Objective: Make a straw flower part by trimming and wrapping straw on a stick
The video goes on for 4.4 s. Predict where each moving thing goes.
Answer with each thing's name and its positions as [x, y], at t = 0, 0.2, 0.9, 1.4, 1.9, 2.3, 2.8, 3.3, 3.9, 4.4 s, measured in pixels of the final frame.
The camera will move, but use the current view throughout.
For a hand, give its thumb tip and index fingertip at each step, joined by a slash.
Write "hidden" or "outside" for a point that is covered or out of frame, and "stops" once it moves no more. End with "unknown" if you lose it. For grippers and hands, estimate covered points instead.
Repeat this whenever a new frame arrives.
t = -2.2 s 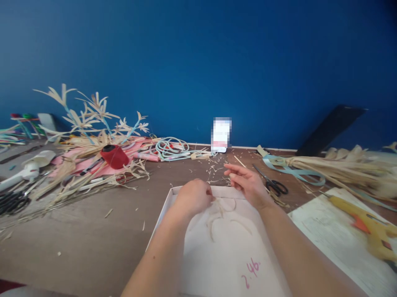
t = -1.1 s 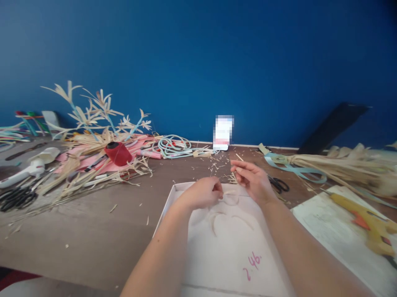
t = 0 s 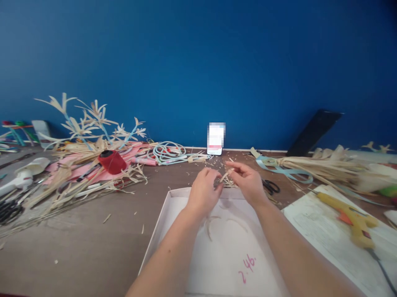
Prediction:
thin wooden stick: [234, 165] [234, 164] [241, 170] [244, 152] [208, 163] [214, 169] [208, 168] [225, 164] [223, 169] [207, 169]
short straw strip: [224, 177] [225, 175] [216, 170] [217, 167] [216, 166] [218, 168] [221, 170] [222, 174] [215, 167] [216, 170]
left hand: [220, 184]/[222, 178] [220, 183]/[221, 181] [215, 174]/[215, 170] [216, 174]/[216, 171] [214, 172]/[214, 171] [216, 174]/[215, 175] [218, 176]/[216, 179] [218, 176]/[216, 180] [215, 172]/[215, 172] [217, 176]/[216, 178]
right hand: [230, 171]/[227, 163] [228, 172]/[226, 165] [253, 183]/[255, 184] [254, 169]/[254, 171] [224, 176]/[216, 169] [221, 177]/[215, 175] [218, 174]/[217, 183] [229, 165]/[232, 180] [226, 173]/[221, 172] [218, 176]/[216, 182]

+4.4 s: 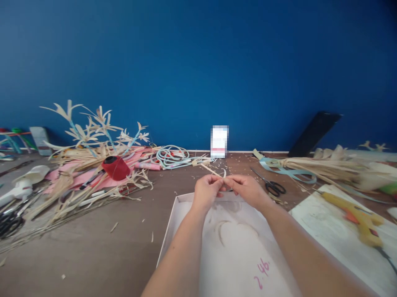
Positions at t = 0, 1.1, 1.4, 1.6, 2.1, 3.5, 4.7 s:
thin wooden stick: [215, 172] [257, 158] [241, 173] stops
short straw strip: [224, 173] [227, 177] [225, 186] [218, 193] [217, 192] [214, 174] [224, 199]
left hand: [225, 180]/[224, 182] [227, 185]/[226, 187] [222, 192]/[224, 196] [216, 200]/[219, 204] [212, 205]/[210, 205] [214, 180]/[213, 181] [226, 198]/[224, 203]
right hand: [227, 179]/[223, 185] [259, 165]/[258, 172] [253, 175]/[251, 171] [254, 171]/[248, 166] [242, 178]/[237, 174] [235, 180]/[235, 182] [244, 174]/[243, 177]

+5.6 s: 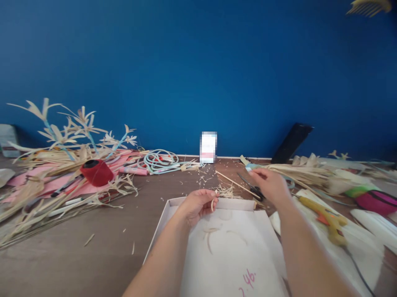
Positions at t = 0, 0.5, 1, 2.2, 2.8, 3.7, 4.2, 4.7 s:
black-handled scissors: [253, 189] [252, 189] [251, 180] [265, 188] [254, 163] [232, 188] [221, 184] [220, 185]
short straw strip: [212, 205] [215, 200] [210, 189] [213, 193] [207, 189] [212, 173] stops
left hand: [218, 194]/[219, 195] [219, 192]/[217, 190] [213, 187]/[211, 183] [217, 189]/[214, 187] [210, 183]/[208, 183] [213, 171]/[211, 168] [207, 171]/[206, 173] [209, 172]/[209, 174]
right hand: [250, 176]/[249, 177] [260, 194]/[261, 191] [256, 179]/[256, 179] [279, 192]/[271, 186] [252, 159]/[250, 155] [221, 187]/[219, 181] [218, 190]/[215, 185] [218, 193]/[214, 187]

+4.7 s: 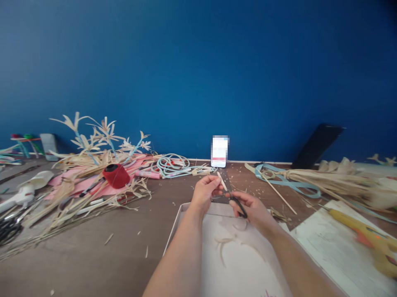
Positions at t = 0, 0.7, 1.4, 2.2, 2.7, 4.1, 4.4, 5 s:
black-handled scissors: [233, 196] [233, 197] [234, 197] [241, 187] [240, 190] [234, 199] stops
short straw strip: [222, 181] [223, 184] [223, 183] [225, 185] [229, 188] [222, 178] stops
left hand: [221, 179]/[220, 180] [221, 180]/[220, 182] [222, 181]/[221, 183] [226, 185]/[224, 183] [231, 188]/[227, 184] [223, 181]/[223, 183] stops
right hand: [231, 201]/[226, 194] [231, 202]/[226, 194] [233, 202]/[229, 194] [238, 194]/[237, 184] [235, 196]/[235, 186] [233, 202]/[228, 194] stops

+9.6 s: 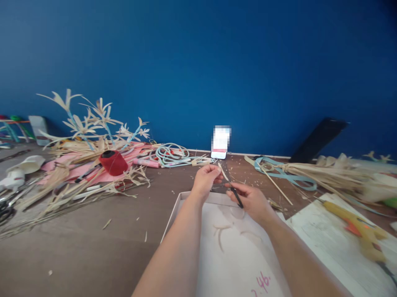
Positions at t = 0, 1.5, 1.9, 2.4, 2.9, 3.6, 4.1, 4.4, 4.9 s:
thin wooden stick: [277, 187] [277, 187] [277, 187] [277, 187] [277, 187] [277, 187] [277, 187] [283, 183] [283, 170]
black-handled scissors: [232, 188] [242, 180] [242, 181] [241, 182] [241, 182] [243, 178] [265, 190] stops
short straw strip: [223, 172] [233, 176] [233, 176] [233, 175] [229, 174] [230, 174] [228, 173] stops
left hand: [222, 169]/[221, 171] [232, 174]/[233, 174] [235, 177]/[237, 177] [236, 180]/[235, 181] [234, 175]/[229, 179] [234, 176]/[230, 179] [231, 174]/[226, 178] stops
right hand: [228, 193]/[226, 185] [236, 185]/[237, 177] [238, 185]/[235, 177] [238, 185]/[237, 182] [238, 184]/[235, 178] [240, 183]/[238, 174] [262, 191]/[272, 196] [281, 185]/[279, 183] [281, 184]/[277, 181]

